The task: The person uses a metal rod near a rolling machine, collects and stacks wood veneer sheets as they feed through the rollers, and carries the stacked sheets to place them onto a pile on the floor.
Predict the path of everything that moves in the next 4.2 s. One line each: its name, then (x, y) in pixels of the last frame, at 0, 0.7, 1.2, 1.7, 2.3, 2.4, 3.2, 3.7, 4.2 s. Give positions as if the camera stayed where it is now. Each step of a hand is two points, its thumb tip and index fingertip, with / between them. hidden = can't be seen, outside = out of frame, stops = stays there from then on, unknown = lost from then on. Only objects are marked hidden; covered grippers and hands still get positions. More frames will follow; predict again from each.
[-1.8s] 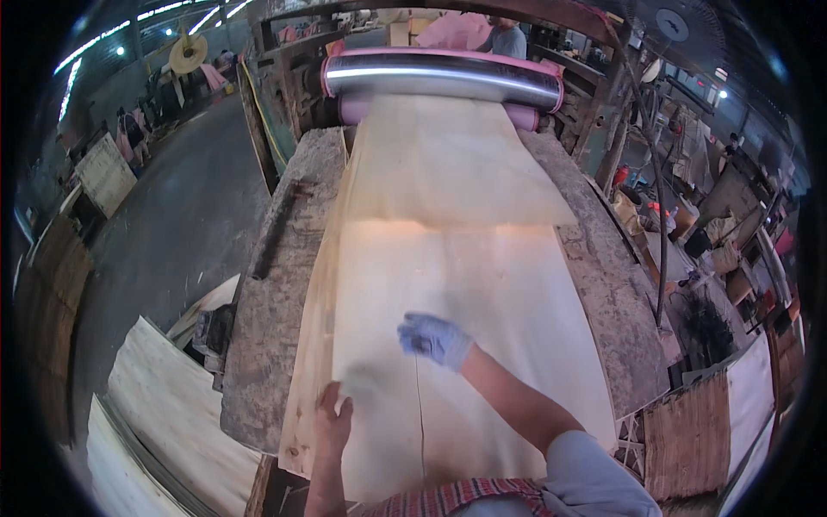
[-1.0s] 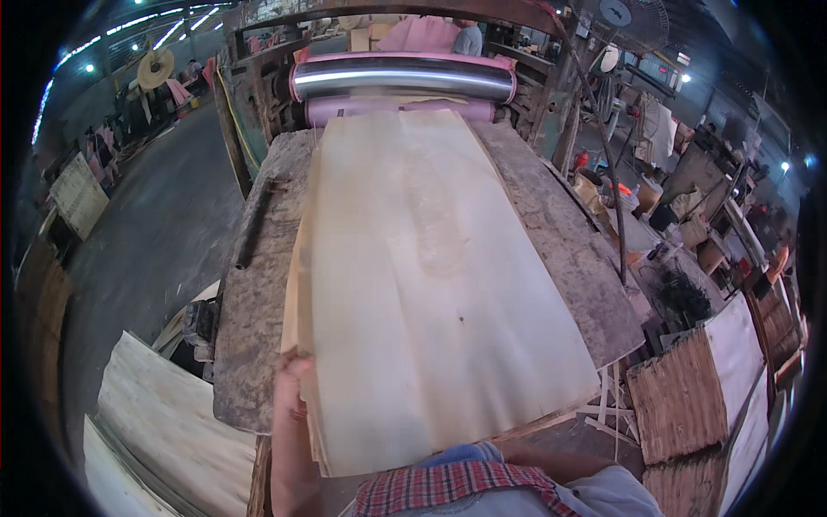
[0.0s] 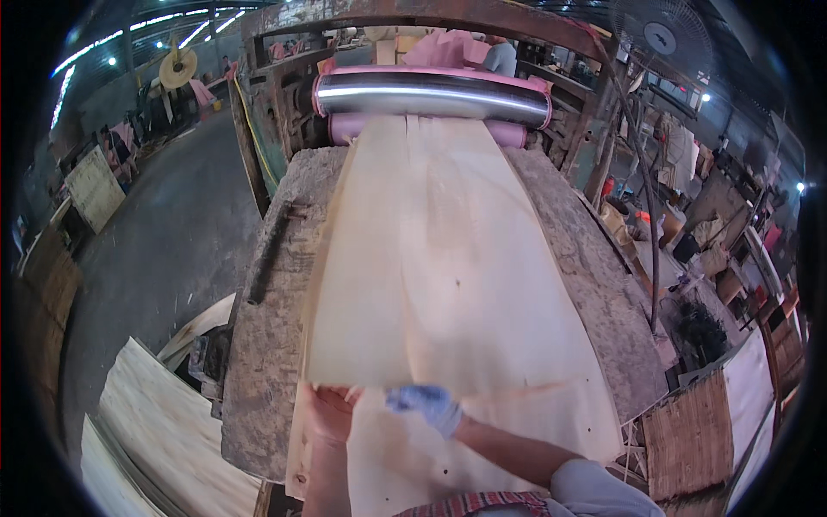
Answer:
pale veneer sheet with a split: (437, 239) (442, 136) hidden hidden hidden hidden hidden hidden hidden
pale veneer sheet with two brown streaks: (498, 427) (498, 427) (466, 332) (468, 230) (469, 143) (469, 143) hidden hidden hidden
tan knotty veneer sheet: hidden hidden hidden (456, 314) (456, 314) (456, 314) (458, 325) (464, 309) (438, 193)
left hand: (313, 380)/(335, 367) (345, 432)/(333, 414) (327, 435)/(329, 413) (288, 390)/(321, 377) (344, 430)/(333, 416) (344, 429)/(338, 417) (350, 431)/(343, 416) (331, 406)/(349, 392) (359, 414)/(361, 404)
right hand: (405, 390)/(391, 390) (428, 463)/(413, 461) outside/(415, 515) (444, 358)/(436, 351) (441, 457)/(426, 457) (438, 480)/(423, 478) (493, 497)/(478, 499) (519, 465)/(504, 477) (471, 308)/(464, 307)

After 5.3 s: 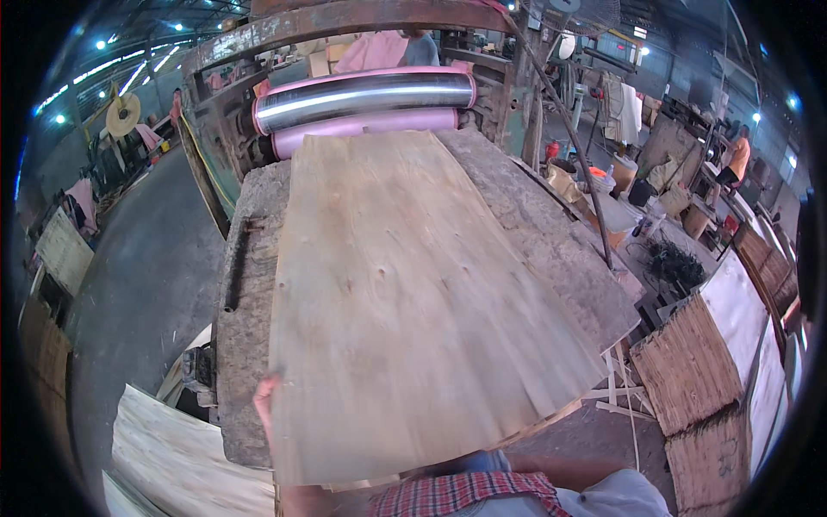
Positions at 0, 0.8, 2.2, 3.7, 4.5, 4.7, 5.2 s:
tan knotty veneer sheet: (401, 284) (362, 163) hidden hidden hidden hidden hidden
tan grainy veneer sheet: hidden (394, 288) (405, 199) hidden hidden hidden hidden
streaked veneer sheet with small knots: hidden hidden (416, 358) (387, 283) (388, 138) stops
streaked veneer sheet with small knots: hidden hidden hidden hidden (419, 242) (419, 242) (401, 285)
left hand: (275, 382)/(290, 364) (332, 417)/(322, 405) (286, 365)/(318, 357) (290, 378)/(306, 368) (330, 380)/(339, 377) (323, 409)/(313, 399) (327, 407)/(325, 389)
right hand: (447, 468)/(429, 473) (414, 376)/(402, 377) (420, 281)/(410, 290) (431, 485)/(409, 479) (370, 299)/(360, 300) (403, 371)/(389, 373) (423, 477)/(406, 475)

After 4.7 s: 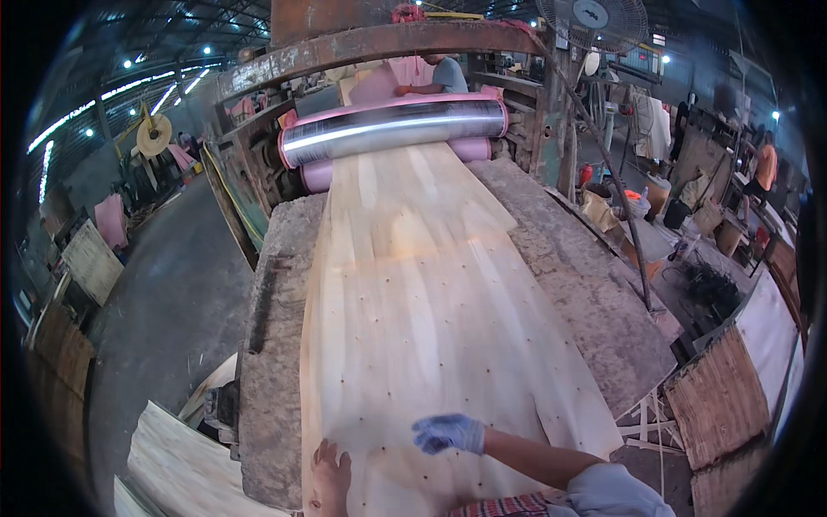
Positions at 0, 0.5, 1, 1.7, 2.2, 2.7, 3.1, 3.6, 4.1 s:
streaked veneer sheet with small knots: (433, 336) (422, 391) (430, 352) (408, 191) (408, 191) hidden hidden hidden hidden
cream veneer sheet with dark knots: hidden hidden (403, 506) (403, 506) (420, 344) (421, 378) (432, 248) (406, 186) (406, 186)
yellowish veneer sheet with dark knots: hidden hidden hidden hidden hidden (391, 503) (391, 503) (391, 503) (423, 342)
left hand: (346, 455)/(336, 445) (348, 461)/(347, 442) (274, 429)/(299, 415) (339, 460)/(330, 450) (321, 459)/(318, 453) (276, 438)/(285, 422) (296, 431)/(326, 423) (328, 468)/(316, 456) (298, 458)/(299, 451)
right hand: (429, 428)/(415, 427) outside (464, 461)/(444, 472) (438, 439)/(426, 438) (438, 500)/(426, 498) (445, 508)/(428, 506) (447, 333)/(440, 338) (445, 450)/(431, 451) (439, 496)/(428, 493)

